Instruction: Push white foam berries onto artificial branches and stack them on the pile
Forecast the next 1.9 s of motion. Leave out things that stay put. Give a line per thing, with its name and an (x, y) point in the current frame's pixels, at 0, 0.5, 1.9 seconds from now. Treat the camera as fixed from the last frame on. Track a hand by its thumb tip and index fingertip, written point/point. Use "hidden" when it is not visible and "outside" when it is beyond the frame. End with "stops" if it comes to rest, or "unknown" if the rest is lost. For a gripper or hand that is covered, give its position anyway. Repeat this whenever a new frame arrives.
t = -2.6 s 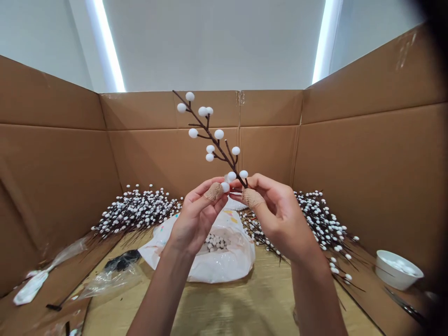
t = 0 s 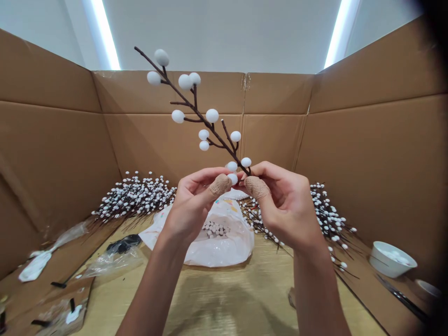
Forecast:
brown artificial branch with white berries: (217, 136) (222, 131) (230, 122)
white foam berry: (232, 179) (234, 175) (235, 168)
right hand: (245, 177)/(242, 190) (243, 174)/(240, 182) (242, 170)/(239, 174)

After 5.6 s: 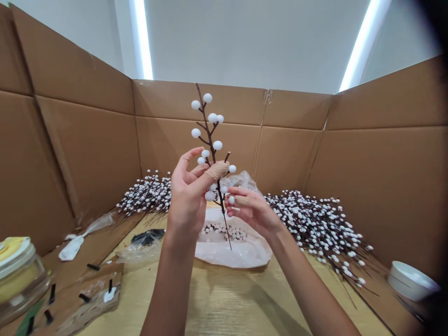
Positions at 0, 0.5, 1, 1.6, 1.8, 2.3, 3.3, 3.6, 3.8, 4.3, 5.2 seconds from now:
brown artificial branch with white berries: (214, 158) (236, 161) (262, 170) (264, 172) (264, 172) (261, 172) (250, 173) (251, 171) (258, 172) (273, 176) (306, 181)
white foam berry: (209, 196) (226, 203) hidden hidden hidden hidden hidden hidden hidden hidden hidden
white foam berry: (232, 200) (272, 174) (293, 172) (288, 173) (286, 173) (279, 173) (264, 175) (267, 173) (271, 176) hidden hidden
left hand: (230, 166)/(206, 150) (251, 173)/(223, 154) (278, 184)/(242, 160) (277, 186)/(243, 163) (276, 185)/(243, 163) (275, 183)/(239, 163) (269, 182)/(228, 167) (268, 180)/(229, 166) (270, 181)/(237, 167) (276, 190)/(259, 172) (212, 235)/(210, 229)
right hand: (230, 203)/(221, 197) (278, 178)/(275, 169) (300, 173)/(300, 168) (295, 172)/(293, 169) (293, 172)/(290, 169) (283, 173)/(280, 170) (266, 176)/(265, 172) (272, 174)/(268, 168) (284, 169)/(273, 161) (280, 167)/(274, 168) (304, 164)/(299, 169)

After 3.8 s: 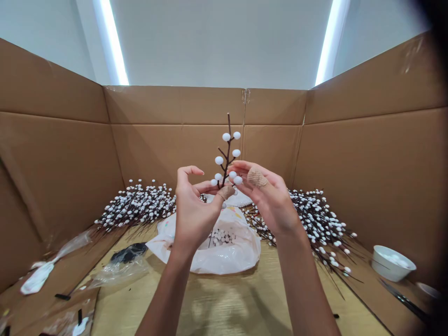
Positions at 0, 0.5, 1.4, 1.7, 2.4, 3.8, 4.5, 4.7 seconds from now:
brown artificial branch with white berries: (225, 177) (242, 180) (271, 183) (273, 185) (283, 183) (263, 189) stops
left hand: (237, 185)/(203, 174) (247, 193)/(228, 177) (199, 244)/(197, 238) unknown
right hand: (246, 172)/(237, 164) (245, 170)/(240, 171) (267, 165)/(262, 170) (268, 168)/(262, 177) (280, 165)/(273, 168) (255, 177)/(266, 193) (254, 179)/(260, 192) (253, 178)/(256, 190)

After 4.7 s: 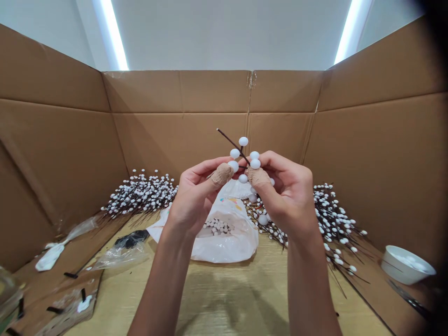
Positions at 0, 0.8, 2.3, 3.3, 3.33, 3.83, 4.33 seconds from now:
brown artificial branch with white berries: (255, 184) (254, 183) (253, 185) (251, 185) (251, 185) (246, 182) (206, 184)
white foam berry: (233, 166) (231, 169) (229, 169) (233, 171) (233, 171) (228, 165) (189, 173)
left hand: (234, 167)/(234, 159) (234, 170)/(233, 164) (231, 168)/(231, 165) (235, 170)/(234, 168) (235, 170)/(234, 168) (227, 165)/(228, 163) (191, 155)/(197, 154)
right hand: (247, 169)/(250, 182) (243, 172)/(244, 185) (242, 174)/(241, 185) (241, 175)/(233, 177) (241, 176)/(233, 176) (237, 171)/(228, 174) (204, 183)/(200, 189)

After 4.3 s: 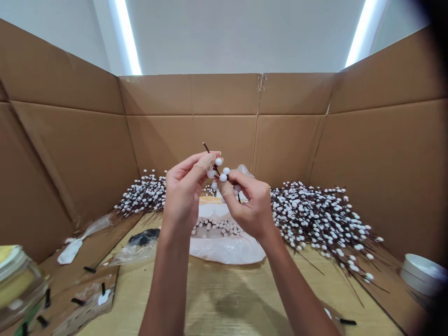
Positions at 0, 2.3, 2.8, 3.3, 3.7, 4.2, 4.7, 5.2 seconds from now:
brown artificial branch with white berries: (227, 185) (208, 229) (202, 237) (216, 232) (225, 229) (232, 227) (225, 224) (218, 220)
white foam berry: hidden hidden hidden (244, 165) (257, 173) (255, 180) (253, 182) (243, 182)
left hand: (215, 156)/(219, 155) (227, 196)/(225, 197) (220, 203)/(218, 199) (243, 197)/(240, 194) (251, 201)/(249, 197) (256, 204)/(253, 199) (256, 198)/(251, 199) (248, 194)/(244, 196)

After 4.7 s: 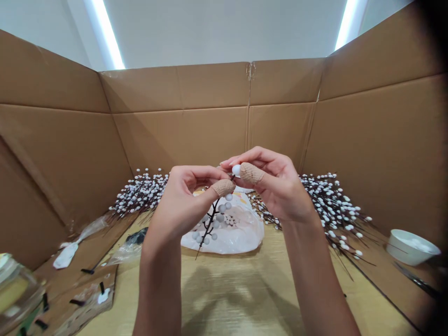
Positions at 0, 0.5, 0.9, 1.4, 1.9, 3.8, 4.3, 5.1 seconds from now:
brown artificial branch with white berries: (212, 214) (205, 211) (204, 212) (201, 213) (202, 213) hidden (135, 193) hidden
white foam berry: (237, 170) (227, 171) (226, 171) (222, 171) (224, 168) hidden hidden hidden
left hand: (241, 186)/(237, 187) (233, 183)/(230, 185) (230, 180)/(229, 184) stops
right hand: (239, 167)/(237, 165) (230, 168)/(228, 167) (227, 169)/(227, 167) (224, 170)/(225, 169) (225, 169)/(226, 168) (131, 193)/(134, 194) (133, 202)/(138, 207) (301, 187)/(301, 186)

